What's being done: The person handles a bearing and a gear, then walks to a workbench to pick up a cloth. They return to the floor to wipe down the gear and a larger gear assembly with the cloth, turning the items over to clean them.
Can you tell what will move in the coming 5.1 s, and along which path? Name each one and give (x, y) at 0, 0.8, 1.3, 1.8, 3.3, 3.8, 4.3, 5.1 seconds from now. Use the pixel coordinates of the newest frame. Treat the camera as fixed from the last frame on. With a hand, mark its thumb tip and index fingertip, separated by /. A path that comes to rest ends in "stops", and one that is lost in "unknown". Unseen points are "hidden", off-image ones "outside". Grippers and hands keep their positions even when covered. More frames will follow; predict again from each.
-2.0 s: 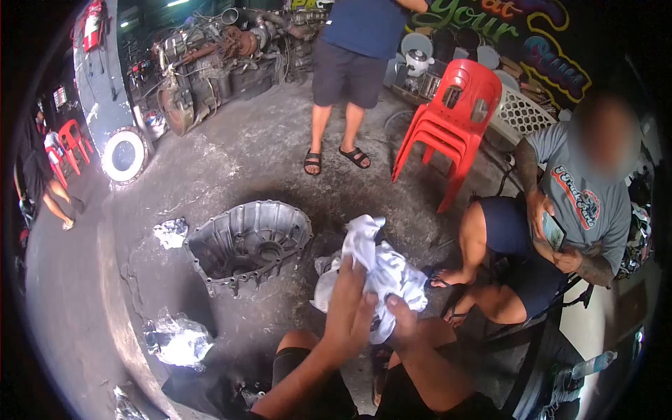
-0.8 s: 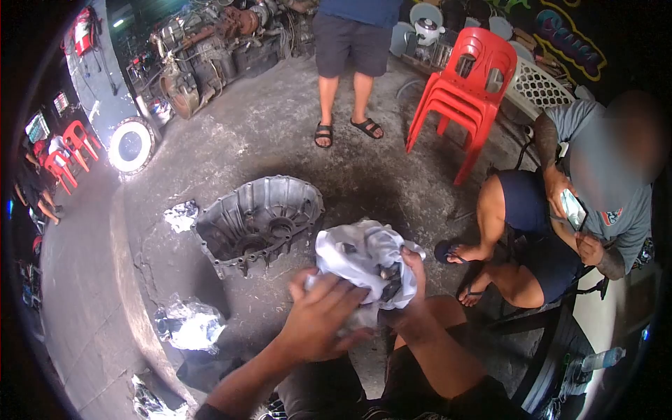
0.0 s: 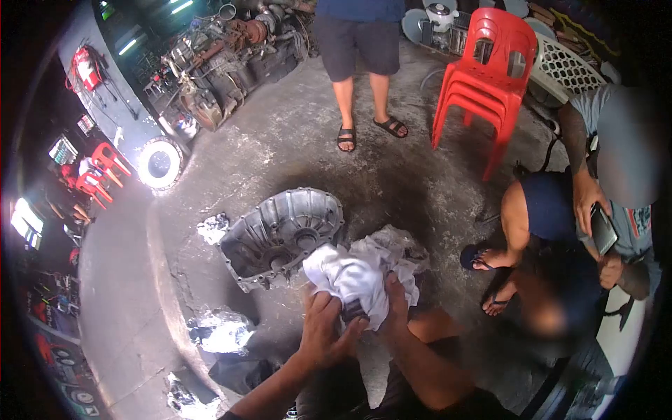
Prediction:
white cloth: (349, 277) hidden hidden outside outside outside (338, 14) (344, 185)
small helical gear: (353, 311) hidden hidden hidden outside outside (356, 0) (358, 168)

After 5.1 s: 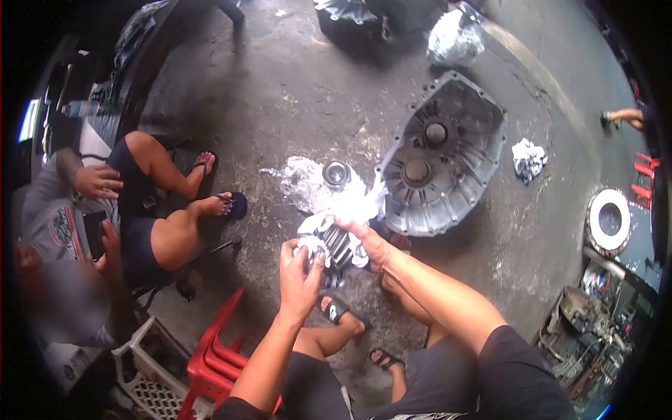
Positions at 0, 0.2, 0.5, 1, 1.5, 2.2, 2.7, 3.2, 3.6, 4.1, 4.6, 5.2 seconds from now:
white cloth: (352, 215) (338, 208) (336, 213) (345, 222) (346, 221) (334, 224) (333, 221) (335, 216) (350, 239) (351, 239) (351, 240) (337, 267)
small helical gear: (337, 245) (318, 220) (309, 219) (308, 232) (294, 235) (309, 258) (303, 257) (296, 247) (294, 184) stops
round steel bearing: (336, 173) (336, 173) (336, 173) (336, 173) (336, 173) (336, 173) (336, 173) (336, 173) (336, 173) (335, 175) (325, 182) (321, 193)
left hand: (319, 255)/(312, 250) (307, 239)/(298, 231) (317, 230)/(303, 221) (321, 247)/(315, 234) (292, 238)/(292, 226) (302, 264)/(297, 244) (289, 254)/(276, 246) (287, 243)/(290, 233) (290, 183)/(284, 177) (338, 187)/(338, 180) (333, 197)/(329, 185) (336, 282)/(336, 273)
right hand: (338, 219)/(322, 227) (319, 197)/(300, 201) (317, 211)/(305, 211) (323, 230)/(324, 222) (350, 225)/(345, 219) (308, 235)/(297, 234) (301, 235)/(293, 238) (317, 251)/(322, 245) (345, 304)/(350, 298) (332, 295)/(342, 290) (331, 294)/(341, 287) (334, 331)/(341, 321)

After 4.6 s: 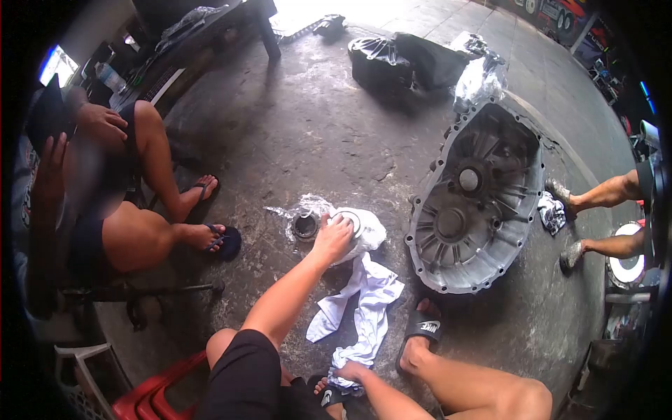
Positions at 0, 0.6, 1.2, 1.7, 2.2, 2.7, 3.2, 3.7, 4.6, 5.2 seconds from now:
white cloth: (364, 310) (356, 329) hidden hidden hidden hidden hidden hidden hidden hidden
round steel bearing: (344, 224) (339, 238) stops
left hand: (353, 244)/(350, 228) (351, 351)/(350, 340) unknown
right hand: (332, 374)/(345, 368) outside/(353, 407) unknown

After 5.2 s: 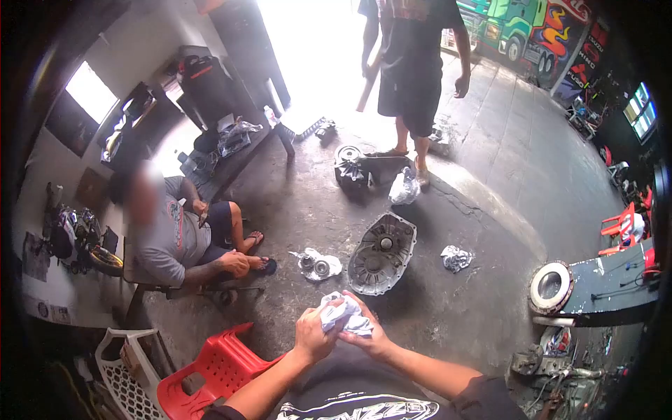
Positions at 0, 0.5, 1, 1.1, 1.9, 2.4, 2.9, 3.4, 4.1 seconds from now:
white cloth: (344, 315) (417, 313) (603, 264) (614, 244) (540, 83) (468, 46) (418, 35) (373, 39) (346, 145)
left hand: (344, 321)/(340, 304) (342, 323)/(340, 310) (404, 242)/(400, 242) (399, 250)/(395, 253) (484, 87)/(481, 89) (473, 125)/(473, 131) (406, 29)/(403, 30) (380, 34)/(372, 35) (343, 142)/(347, 149)
right hand: (340, 337)/(348, 293) (432, 313)/(423, 299) (625, 255)/(615, 240) (631, 239)/(622, 227) (548, 78)/(542, 79) (469, 39)/(463, 44) (415, 35)/(413, 37) (369, 40)/(369, 44) (341, 85)/(340, 87)

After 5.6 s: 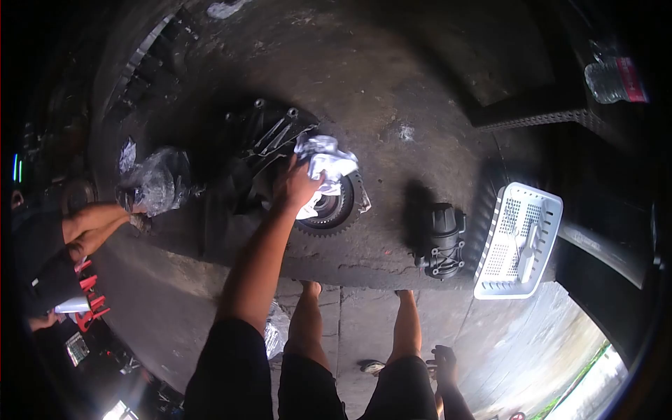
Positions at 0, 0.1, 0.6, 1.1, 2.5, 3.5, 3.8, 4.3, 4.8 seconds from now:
white cloth: (326, 168) (310, 171) (333, 188) (283, 225) (330, 219) (296, 183) (293, 199) (389, 235) (356, 215)
left hand: (323, 175)/(312, 159) (311, 181)/(293, 168) (351, 214)/(350, 206) (279, 223)/(266, 209) (356, 249)/(338, 223) (284, 193)/(285, 175) (299, 223)/(288, 210) (382, 248)/(373, 226) (329, 302)/(324, 287)
right hand: (438, 353)/(438, 347) (443, 355)/(443, 349) (452, 354)/(450, 349) (442, 346)/(440, 342) (356, 226)/(353, 207) (402, 319)/(402, 309) (417, 340)/(415, 332) (414, 299)/(420, 280) (352, 232)/(352, 214)

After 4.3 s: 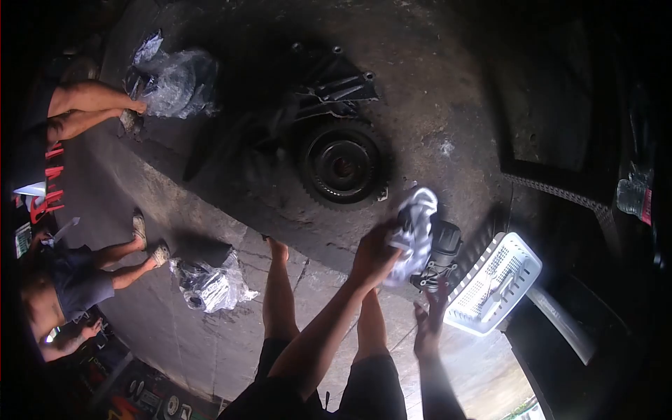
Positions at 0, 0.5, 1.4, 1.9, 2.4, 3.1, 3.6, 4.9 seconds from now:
white cloth: (414, 233) (374, 201) (389, 194) (379, 211) (356, 226) (362, 237) (365, 222) (374, 216)
large toothed gear: (342, 165) (342, 165) (342, 165) (342, 165) (342, 165) (343, 164) (338, 167) (336, 184)
left hand: (403, 244)/(400, 219) (317, 278)/(315, 261) (291, 260)/(292, 253) (294, 260)/(297, 253) (272, 237)/(276, 232) (324, 172)/(302, 145) (326, 164)/(306, 155) (327, 160)/(319, 158)
right hand: (418, 302)/(426, 286) (363, 216)/(369, 198) (398, 193)/(406, 163) (336, 225)/(344, 202) (302, 207)/(313, 189) (387, 244)/(394, 248) (375, 183)/(399, 180) (361, 204)/(381, 193)

